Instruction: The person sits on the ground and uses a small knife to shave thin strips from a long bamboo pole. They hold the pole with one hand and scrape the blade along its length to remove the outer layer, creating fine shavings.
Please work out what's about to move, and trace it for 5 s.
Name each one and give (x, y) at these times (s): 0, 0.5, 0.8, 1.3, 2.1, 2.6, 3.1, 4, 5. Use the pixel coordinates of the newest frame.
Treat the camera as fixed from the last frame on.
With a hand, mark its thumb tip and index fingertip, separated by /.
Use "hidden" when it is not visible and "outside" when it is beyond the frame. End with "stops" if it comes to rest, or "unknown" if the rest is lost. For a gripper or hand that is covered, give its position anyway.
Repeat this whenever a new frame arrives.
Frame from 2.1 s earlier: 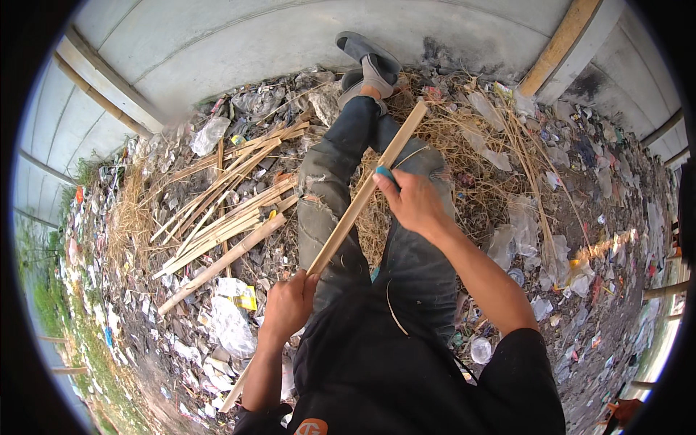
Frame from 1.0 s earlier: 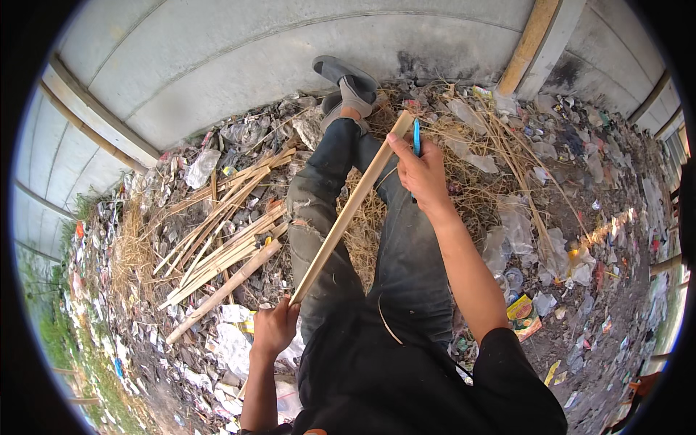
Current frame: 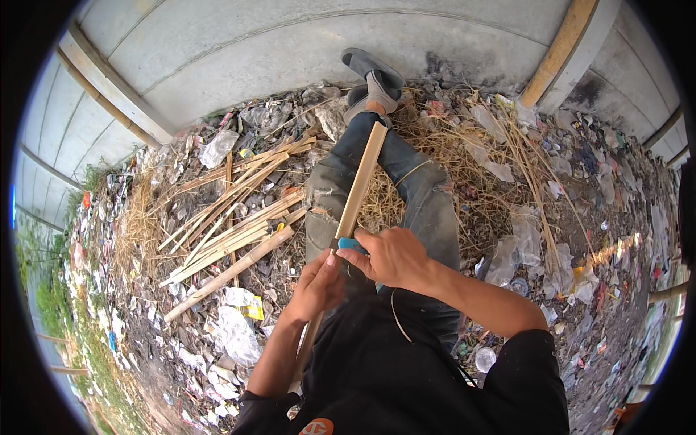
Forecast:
long flat bamboo strip: (335, 248) (341, 289) (341, 262) (340, 244) (336, 263) (337, 257) (332, 261) (326, 280) (331, 283)
small blue utility knife: (351, 246) (392, 196) (416, 166) (357, 230) (411, 178) (358, 234) (369, 208) (387, 191) (412, 198)
left hand: (330, 255)/(348, 251) (332, 295)/(349, 285) (335, 271)/(349, 258) (337, 262)/(341, 245) (333, 281)/(337, 263) (332, 281)/(334, 261) (328, 284)/(336, 265) (322, 293)/(335, 279) (328, 293)/(343, 284)
right hand: (343, 251)/(368, 247) (464, 126)/(464, 152) (397, 165)/(410, 181) (353, 230)/(372, 231) (405, 185)/(414, 202) (356, 231)/(375, 232) (363, 215)/(376, 219) (371, 203)/(385, 214) (392, 197)/(393, 209)

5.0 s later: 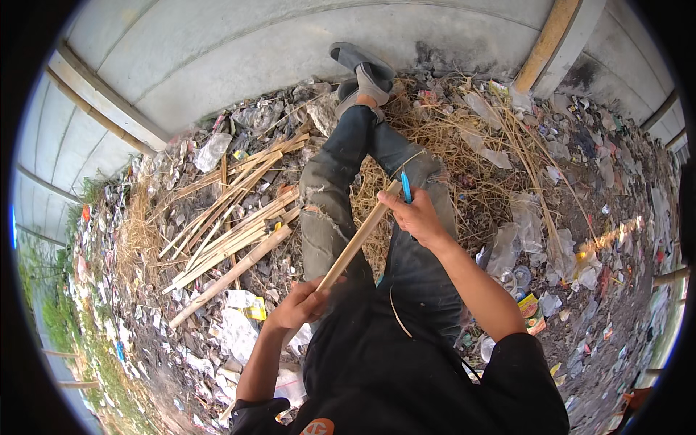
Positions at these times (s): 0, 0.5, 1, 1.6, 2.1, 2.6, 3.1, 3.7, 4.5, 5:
long flat bamboo strip: (328, 281) (306, 280) (307, 283) (295, 291) (305, 283) (314, 272) (316, 263) (319, 256) (333, 236) (337, 228)
small blue utility knife: (407, 190) (408, 178) (380, 212) (411, 160) (362, 197) (331, 234) (342, 220) (327, 245) (330, 251) (331, 250)
left hand: (326, 291)/(341, 281) (280, 302)/(279, 308) (283, 306)/(282, 311) (269, 321)/(270, 326) (286, 305)/(286, 311) (304, 287)/(304, 295) (309, 275)/(307, 284) (309, 299)/(296, 286) (315, 286)/(309, 279) (314, 283)/(310, 271)
right hand: (385, 190)/(387, 202) (401, 179)/(408, 188) (372, 213)/(387, 224) (405, 162)/(417, 178) (367, 198)/(373, 194) (338, 232)/(345, 230) (344, 217)/(353, 217) (327, 245)/(335, 242) (328, 254)/(337, 255) (317, 254)/(338, 255)

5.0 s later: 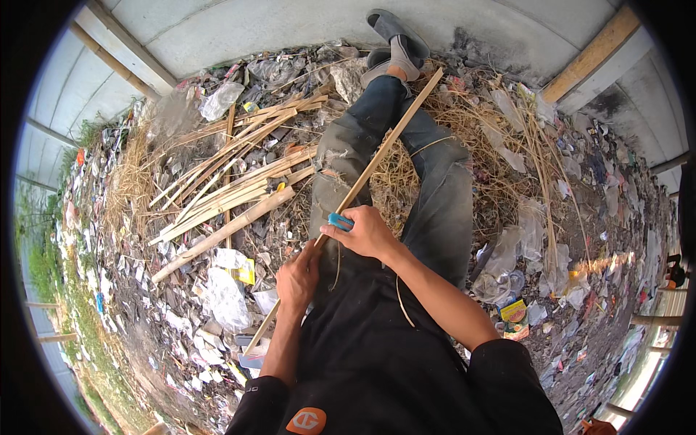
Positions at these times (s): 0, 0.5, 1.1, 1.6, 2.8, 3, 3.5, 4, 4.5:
long flat bamboo strip: (348, 199) (334, 194) (350, 190) (355, 190) (331, 176) (337, 178) (342, 195) (336, 209) (335, 189)
small blue utility knife: (340, 222) (350, 266) (371, 185) (433, 134) (340, 187) (333, 224) (356, 191) (432, 100) (359, 188)
left hand: (315, 254)/(312, 240) (312, 251)/(309, 254) (311, 261)/(302, 269) (287, 283)/(284, 275) (306, 247)/(297, 234) (314, 241)/(305, 230) (315, 257)/(309, 245) (299, 268)/(286, 254) (306, 252)/(298, 239)
right hand: (326, 225)/(347, 229) (343, 276)/(362, 270) (346, 187)/(368, 194) (416, 116)/(420, 144) (337, 196)/(351, 203) (326, 237)/(344, 230) (350, 202)/(364, 202) (415, 109)/(423, 127) (352, 194)/(372, 195)

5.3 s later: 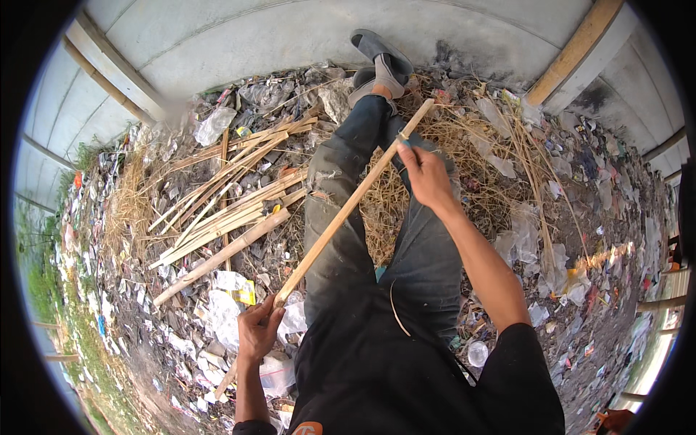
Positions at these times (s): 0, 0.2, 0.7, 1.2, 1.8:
long flat bamboo strip: (325, 237) (340, 255) (351, 230) (356, 207) (352, 196)
small blue utility knife: (405, 142) (416, 139) (452, 128) (408, 164) (384, 186)
left hand: (283, 312)/(274, 297) (280, 331)/(276, 318) (281, 318)/(290, 314) (289, 300)/(306, 313) (287, 299)/(305, 329)
right hand: (402, 152)/(405, 162) (480, 107)/(473, 130) (431, 115)/(427, 133) (378, 166)/(382, 175) (353, 197)/(345, 195)

